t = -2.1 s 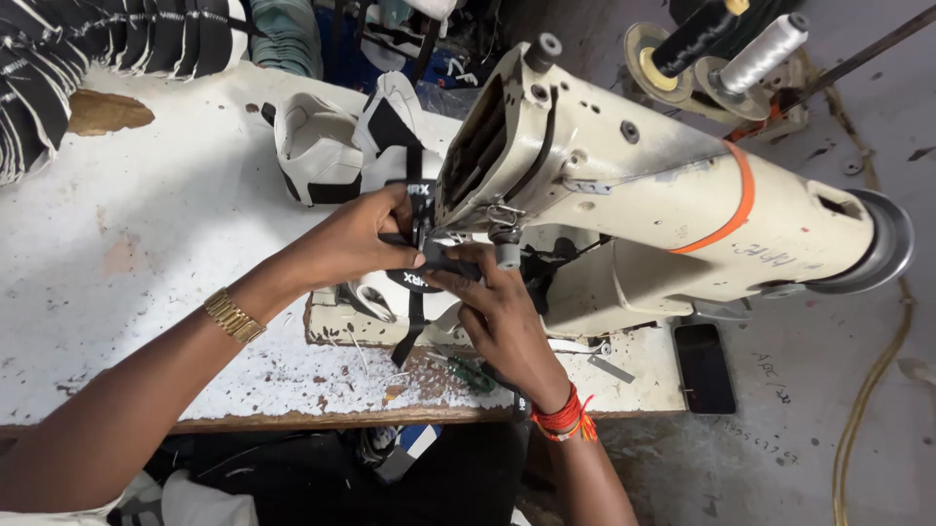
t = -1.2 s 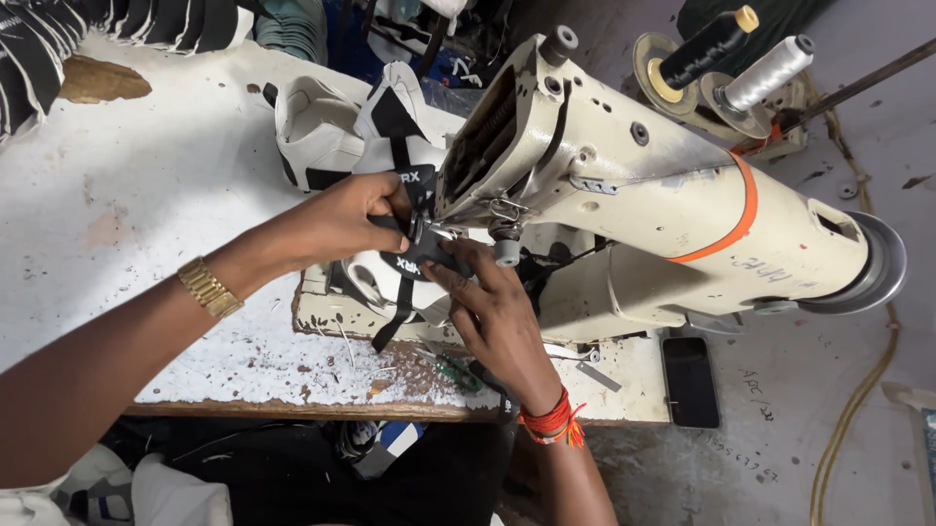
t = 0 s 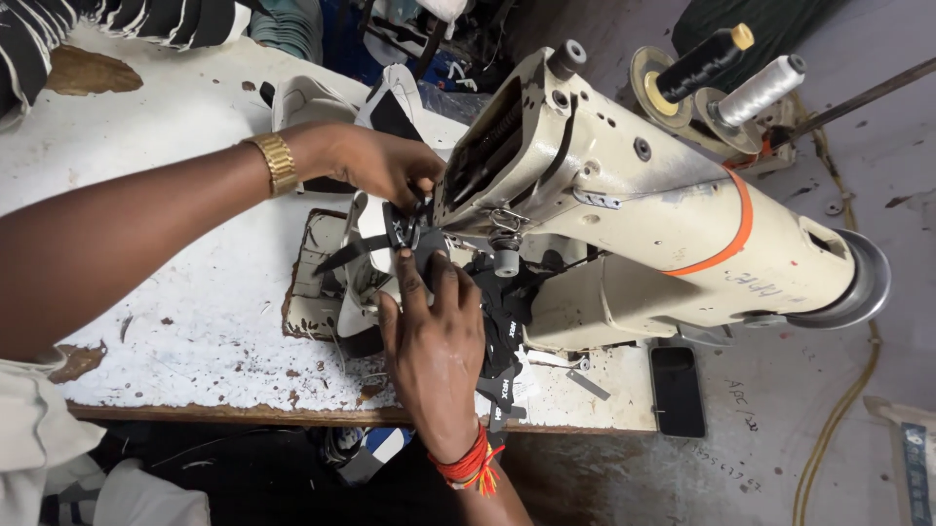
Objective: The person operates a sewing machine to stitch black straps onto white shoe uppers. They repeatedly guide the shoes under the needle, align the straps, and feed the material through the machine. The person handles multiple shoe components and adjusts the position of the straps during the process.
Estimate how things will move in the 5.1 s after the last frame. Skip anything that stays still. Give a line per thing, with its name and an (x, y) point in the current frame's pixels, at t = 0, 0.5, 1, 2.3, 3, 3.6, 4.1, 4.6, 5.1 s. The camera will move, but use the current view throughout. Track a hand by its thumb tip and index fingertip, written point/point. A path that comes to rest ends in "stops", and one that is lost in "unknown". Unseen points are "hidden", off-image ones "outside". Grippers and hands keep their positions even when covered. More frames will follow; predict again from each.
white shoe upper with black tongue: (380, 263) (380, 260) (382, 265) (398, 289) (401, 292) (407, 294) (414, 284) stops
white shoe upper with black tongue: (431, 161) (431, 161) (431, 161) (431, 161) (431, 161) (431, 161) (328, 243) (294, 279) (265, 244)
green-handled thread snips: hidden hidden hidden hidden hidden hidden (478, 406) (387, 348) (361, 315)
left hand: (422, 223)/(409, 202) (419, 219)/(418, 200) (399, 210)/(402, 190) (400, 272)/(405, 240) (402, 271)/(398, 239) (408, 275)/(400, 243) (314, 248)/(310, 232) (311, 298)/(302, 269) (266, 269)/(261, 257)
right hand: (386, 294)/(407, 249) (399, 294)/(407, 252) (427, 306)/(422, 260) (448, 317)/(419, 281) (455, 317)/(432, 273) (452, 378)/(460, 368) (471, 412)/(483, 391) (387, 367)/(408, 327) (365, 342)/(373, 313)

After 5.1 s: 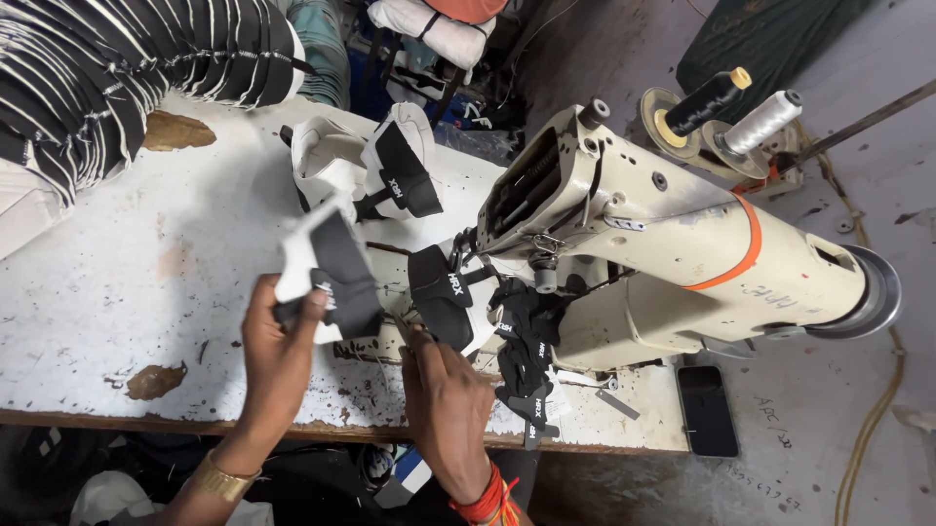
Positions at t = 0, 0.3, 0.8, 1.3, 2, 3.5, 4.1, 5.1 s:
white shoe upper with black tongue: (450, 297) (450, 297) (450, 297) (455, 306) (444, 311) (447, 316) stops
white shoe upper with black tongue: (331, 270) (355, 242) (436, 147) (430, 162) stops
green-handled thread snips: (414, 330) (417, 391) (459, 400) (499, 408) stops
left hand: (322, 295)/(316, 285) (311, 258)/(300, 254) (382, 150)/(346, 129) (457, 304)/(439, 235) (452, 309)/(440, 264) (445, 301)/(447, 263) (445, 293)/(451, 272) (441, 293)/(448, 275)
right hand: (411, 358)/(418, 331) (414, 411)/(425, 385) (428, 422)/(444, 388) (499, 378)/(499, 365) (505, 292)/(492, 275) (472, 294)/(474, 292) stops

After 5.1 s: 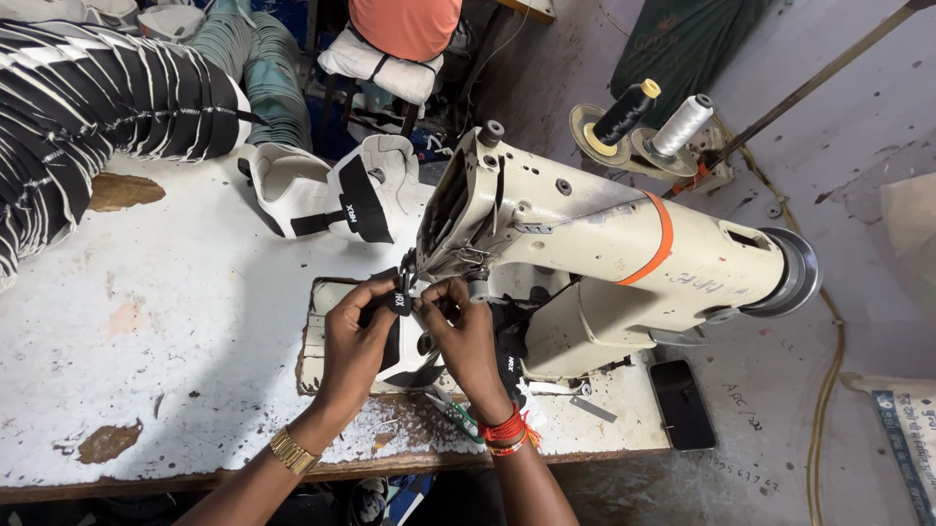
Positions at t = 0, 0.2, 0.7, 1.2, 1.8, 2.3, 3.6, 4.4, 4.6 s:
white shoe upper with black tongue: (405, 332) (406, 332) (406, 328) (406, 328) (400, 324) (397, 319) (400, 305) (394, 308) (392, 312)
left hand: (394, 306)/(401, 289) (394, 304)/(399, 290) (394, 301)/(401, 284) (393, 305)/(399, 289) (386, 295)/(395, 284) (395, 292)/(403, 282) (387, 269)/(399, 253) (385, 263)/(393, 242) (380, 267)/(396, 250)
right hand: (424, 303)/(426, 304) (424, 303)/(424, 298) (464, 280)/(451, 293) (431, 297)/(434, 288) (425, 299)/(428, 290) (422, 294)/(425, 281) (407, 326)/(415, 304) (411, 316)/(410, 294) (411, 314)/(410, 292)

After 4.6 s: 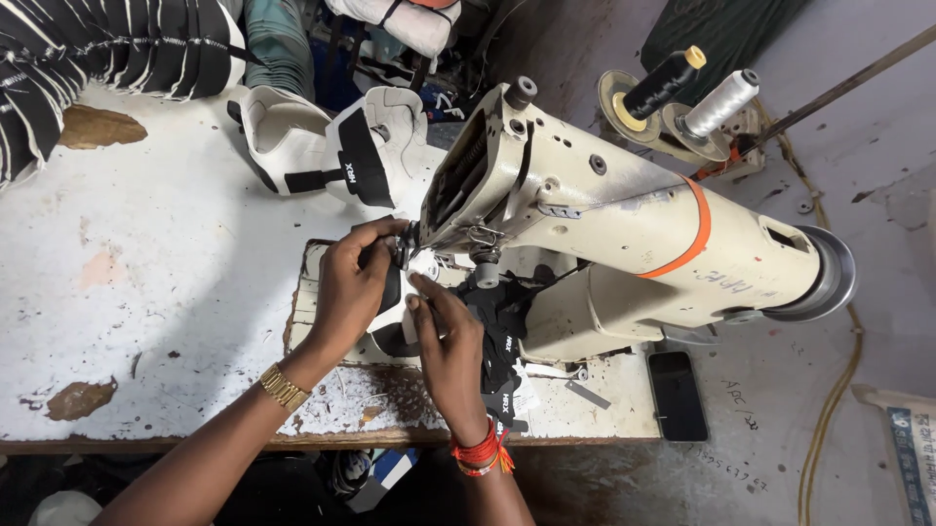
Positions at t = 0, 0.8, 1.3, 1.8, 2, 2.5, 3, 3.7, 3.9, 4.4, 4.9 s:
white shoe upper with black tongue: (395, 295) (394, 294) (394, 295) (394, 295) (393, 295) (395, 295) (382, 283) (375, 285) stops
left hand: (385, 245)/(404, 227) (384, 240)/(400, 222) (383, 244)/(400, 224) (385, 242)/(399, 225) (384, 242)/(399, 225) (386, 245)/(398, 223) (357, 280)/(348, 243) (369, 281)/(362, 236) (371, 277)/(362, 230) (371, 282)/(353, 252) (379, 290)/(357, 261)
right hand: (415, 300)/(416, 276) (413, 296)/(410, 272) (414, 300)/(413, 275) (415, 300)/(412, 275) (415, 301)/(412, 276) (419, 298)/(414, 274) (420, 337)/(418, 291) (414, 334)/(413, 292) (417, 333)/(412, 294) (423, 323)/(418, 282) (427, 319)/(423, 278)

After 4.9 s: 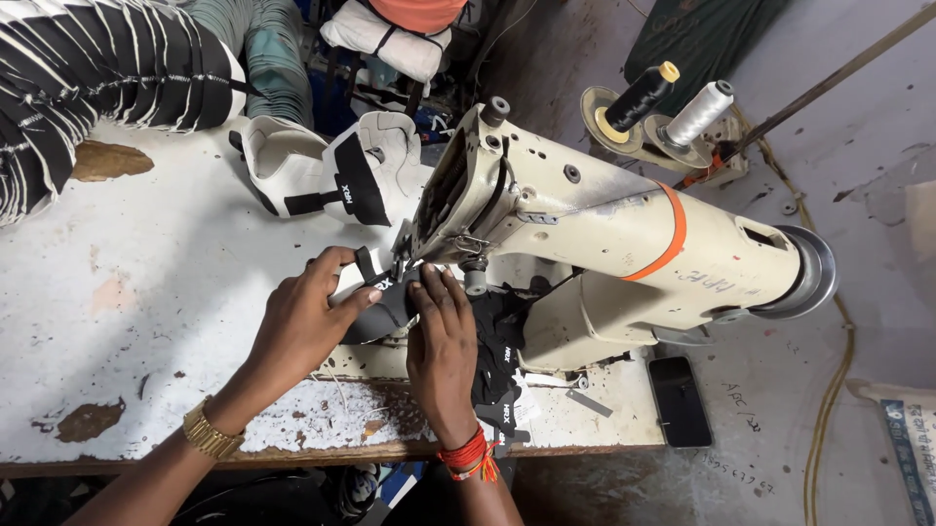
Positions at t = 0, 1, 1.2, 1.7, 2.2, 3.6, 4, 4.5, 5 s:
white shoe upper with black tongue: (374, 300) (384, 282) (386, 270) (385, 263) (376, 244) (365, 262) stops
left hand: (375, 295)/(354, 268) (379, 264)/(375, 230) (377, 247)/(390, 230) (373, 238)/(395, 221) (372, 230)/(368, 203) (41, 219)/outside (57, 246)/outside (78, 270)/(76, 246) (70, 305)/(47, 299)
right hand: (422, 322)/(416, 282) (434, 315)/(424, 270) (429, 323)/(420, 275) (423, 316)/(415, 271) (407, 338)/(416, 279) (397, 395)/(395, 378) (405, 392)/(401, 375) (410, 393)/(407, 376) (415, 391)/(408, 375)

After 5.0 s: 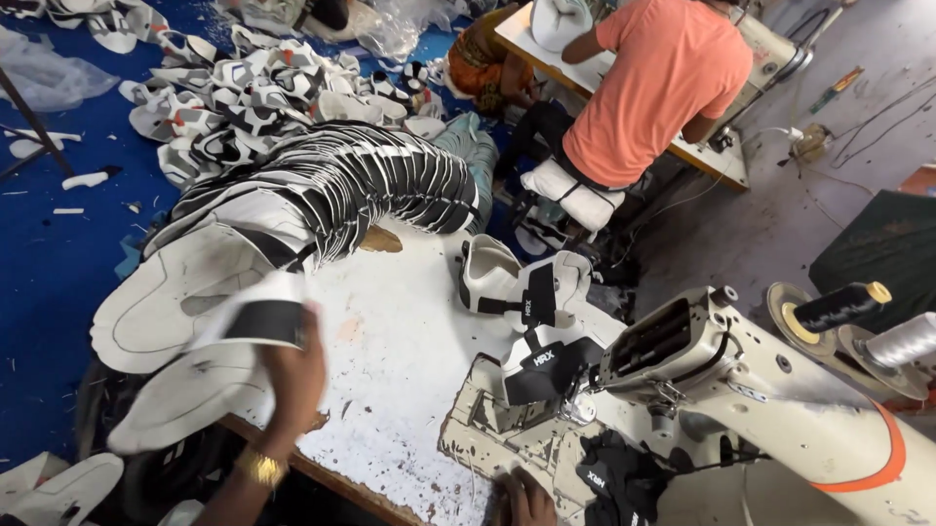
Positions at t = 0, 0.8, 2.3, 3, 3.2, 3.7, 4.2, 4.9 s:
white shoe upper with black tongue: (212, 365) (443, 446) (438, 420) (438, 407) (439, 409) (442, 408) (455, 452) outside
black HRX label patch: hidden outside outside (436, 491) (437, 491) (438, 492) (462, 505) outside
left hand: (319, 314)/(304, 304) (434, 511)/(423, 493) (441, 482)/(437, 454) (421, 475)/(438, 446) (440, 479)/(440, 450) (443, 472)/(439, 449) (466, 471)/(472, 459) (482, 523)/(490, 503)
right hand: (507, 497)/(506, 477) (473, 517)/(478, 495) outside (453, 499)/(452, 493) (452, 500)/(453, 495) (454, 498)/(453, 492) outside/(491, 493) outside

